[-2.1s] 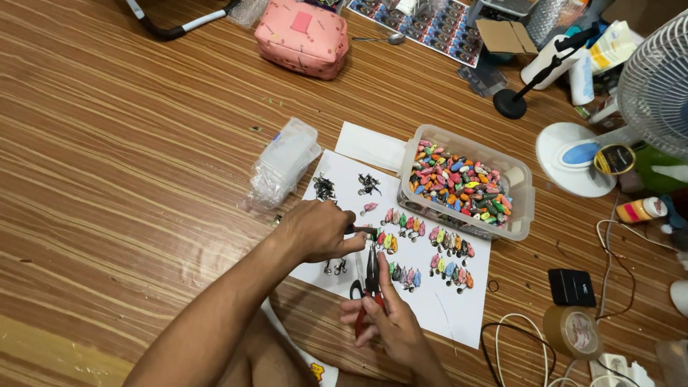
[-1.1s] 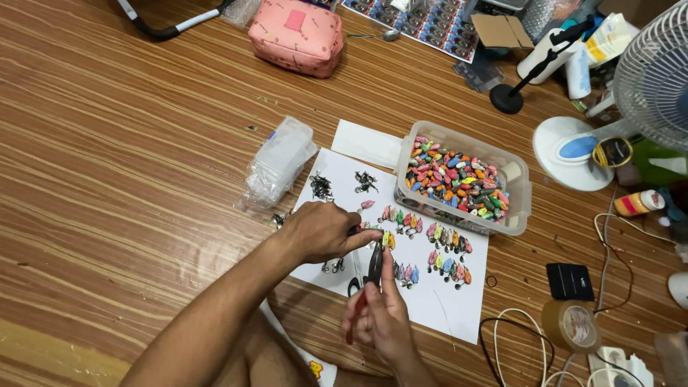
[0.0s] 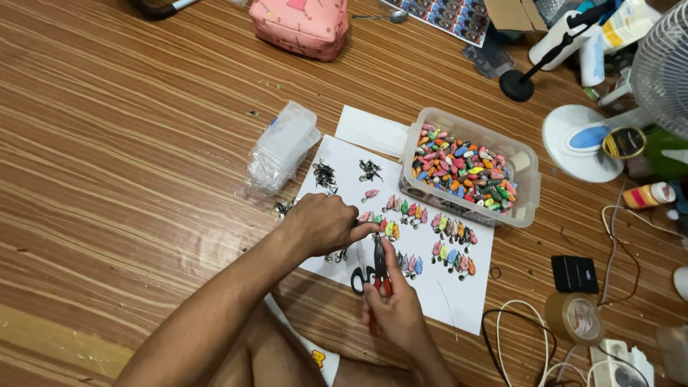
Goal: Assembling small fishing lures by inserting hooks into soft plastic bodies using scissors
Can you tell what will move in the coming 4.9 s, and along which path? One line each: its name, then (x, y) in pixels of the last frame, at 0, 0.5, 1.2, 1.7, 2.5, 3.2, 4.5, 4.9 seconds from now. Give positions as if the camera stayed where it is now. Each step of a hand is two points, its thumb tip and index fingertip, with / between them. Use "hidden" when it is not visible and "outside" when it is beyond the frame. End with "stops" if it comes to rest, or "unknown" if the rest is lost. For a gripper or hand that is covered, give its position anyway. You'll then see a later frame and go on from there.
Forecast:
red-handled needle-nose pliers: (381, 275) (389, 281) (438, 255) (443, 250) (438, 280) (429, 261) (399, 248) (400, 249)
red-and-black flat-nose pliers: (355, 223) (352, 223) (366, 234) (382, 245) (379, 229) (370, 226) hidden hidden
black hook with silver spinner: (377, 232) (376, 233) (400, 250) (414, 256) (401, 255) (388, 247) hidden hidden
left hand: (376, 228)/(336, 231) (373, 227)/(334, 229) (387, 247)/(363, 242) (406, 264)/(409, 262) (402, 245)/(393, 251) (386, 241)/(378, 245) (319, 193)/(317, 194) (323, 189)/(321, 189)
right hand: (365, 288)/(384, 238) (385, 285)/(398, 244) (418, 253)/(410, 255) (425, 253)/(415, 252) (401, 270)/(407, 262) (394, 267)/(397, 257) (385, 259)/(382, 248) (386, 258)/(382, 248)

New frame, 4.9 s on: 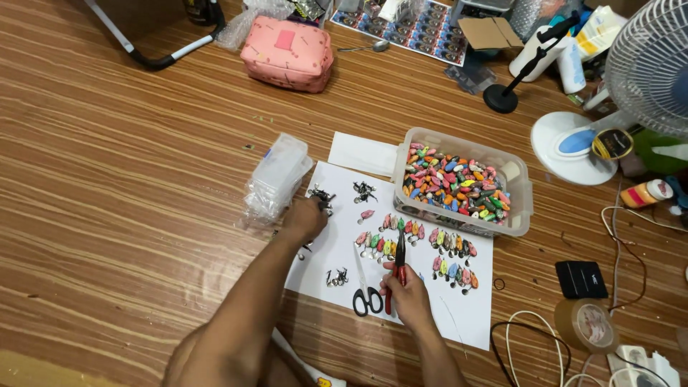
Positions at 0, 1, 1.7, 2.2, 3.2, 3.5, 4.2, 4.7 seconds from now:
red-handled needle-nose pliers: (400, 267) (400, 262) (406, 259) (404, 265) (410, 272) (414, 272) (421, 289) (410, 317)
red-and-black flat-nose pliers: hidden (322, 211) (340, 208) (366, 239) (369, 232) (368, 230) (365, 263) (353, 289)
black hook with silver spinner: hidden hidden (353, 225) (381, 257) (383, 257) (385, 258) (389, 271) (382, 292)
left hand: (321, 212)/(319, 212) (324, 224)/(323, 218) (351, 224)/(346, 221) (373, 259)/(370, 252) (381, 251)/(384, 243) (380, 249)/(385, 238) (369, 270)/(355, 274) (360, 296)/(345, 290)
right hand: (387, 277)/(382, 267) (390, 273)/(383, 264) (389, 266)/(385, 265) (385, 266)/(382, 267) (387, 269)/(388, 267) (392, 268)/(393, 267) (392, 283)/(396, 282) (383, 307)/(386, 306)

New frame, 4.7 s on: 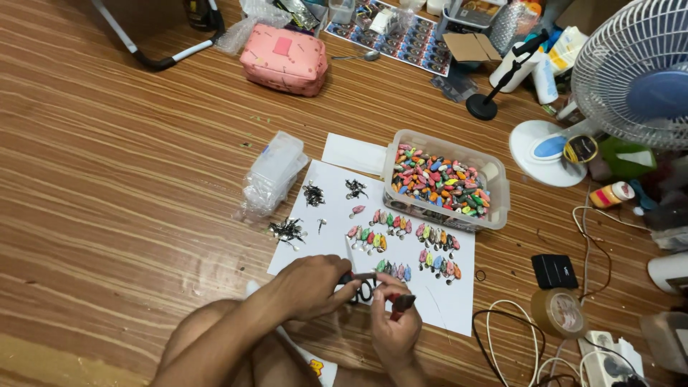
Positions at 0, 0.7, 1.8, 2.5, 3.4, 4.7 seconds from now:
red-handled needle-nose pliers: (401, 305) (367, 325) (353, 314) (349, 324) (356, 318) (381, 249)
red-and-black flat-nose pliers: (348, 277) (325, 272) (325, 272) (323, 268) (322, 270) (336, 236)
black hook with silver spinner: (375, 282) (349, 277) (348, 276) (347, 272) (343, 274) (356, 246)
left hand: (355, 284)/(340, 279) (329, 280)/(316, 279) (342, 276)/(317, 276) (340, 272)/(314, 273) (336, 273)/(310, 273) (353, 238)/(322, 242)
right hand: (375, 296)/(379, 295) (359, 337)/(367, 297) (353, 321)/(356, 284) (348, 329)/(358, 289) (346, 333)/(356, 280) (364, 250)/(359, 253)

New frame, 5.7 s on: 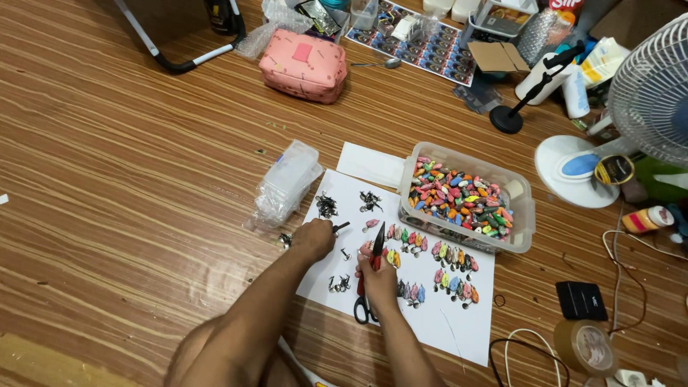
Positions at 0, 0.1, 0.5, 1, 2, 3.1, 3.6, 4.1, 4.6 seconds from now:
red-handled needle-nose pliers: (377, 252) (380, 252) (388, 255) (410, 246) (418, 267) (416, 281) (430, 280) (432, 285) (432, 291)
red-and-black flat-nose pliers: (334, 229) (334, 228) (334, 229) (348, 220) (363, 233) (369, 258) (374, 255) (368, 247) (373, 266)
black hook with silver spinner: hidden hidden hidden hidden (376, 246) (390, 272) (394, 273) (402, 275) (403, 270)
left hand: (330, 238)/(326, 238) (331, 238)/(325, 237) (329, 237)/(326, 236) (345, 229)/(342, 230) (371, 242)/(364, 246) (381, 273)/(380, 266) (382, 266)/(384, 265) (382, 259)/(377, 262) (380, 275)/(372, 275)
right hand: (360, 258)/(359, 252) (363, 258)/(362, 251) (371, 261)/(373, 250) (397, 252)/(393, 242) (398, 263)/(396, 259) (392, 279)/(397, 264) (400, 280)/(402, 279) stops

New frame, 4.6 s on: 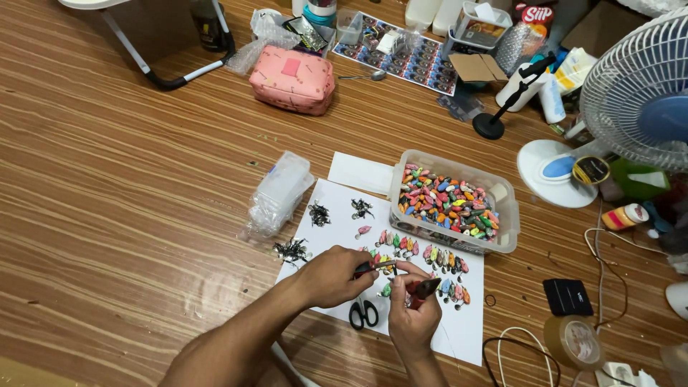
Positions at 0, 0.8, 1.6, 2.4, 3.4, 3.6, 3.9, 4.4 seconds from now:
red-handled needle-nose pliers: (423, 290) (421, 292) (391, 330) (376, 327) (379, 338) (379, 339) (378, 331) (377, 328)
red-and-black flat-nose pliers: (365, 268) (365, 270) (355, 270) (354, 276) (350, 272) stops
black hook with silver spinner: (394, 271) (391, 274) (377, 274) (378, 282) (374, 280) stops
left hand: (372, 276)/(365, 277) (365, 279)/(359, 278) (367, 274)/(340, 272) (371, 279)/(342, 281) (368, 275)/(339, 275) (367, 274)/(339, 271) (367, 277)/(337, 274) (366, 274)/(335, 276)
right hand: (394, 282)/(397, 282) (392, 285)/(394, 284) (388, 339)/(397, 300) (371, 333)/(387, 294) (375, 340)/(387, 304) (382, 336)/(386, 303) (383, 330)/(385, 295) (378, 328)/(381, 292)

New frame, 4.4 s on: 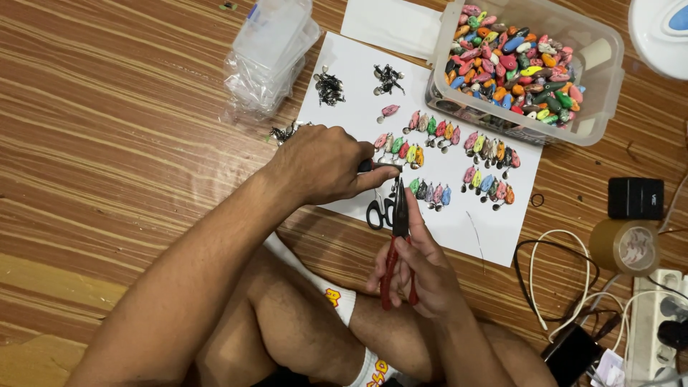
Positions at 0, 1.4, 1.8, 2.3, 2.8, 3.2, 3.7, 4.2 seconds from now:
red-handled needle-nose pliers: (400, 234) (396, 219) (392, 213) (432, 209) (446, 191) (450, 182) (437, 208) (441, 213)
red-and-black flat-nose pliers: (368, 166) (364, 166) (361, 165) (371, 173) (390, 160) (388, 161) (389, 169) (395, 175)
black hook with silver spinner: (399, 175) (399, 168) (397, 164) (403, 186) (411, 193) (414, 191) (411, 179) (411, 180)
left hand: (392, 172)/(352, 168) (389, 168)/(351, 175) (386, 166)/(349, 176) (395, 176)/(364, 180) (405, 181)/(399, 189) (400, 199)/(407, 182) (405, 187)/(419, 179) (408, 191)/(426, 180)
right hand: (402, 239)/(408, 189) (394, 225)/(408, 182) (391, 222)/(404, 179) (405, 200)/(408, 197) (426, 196)/(419, 193) (424, 200)/(421, 174) (436, 222)/(429, 192) (442, 224)/(430, 197)

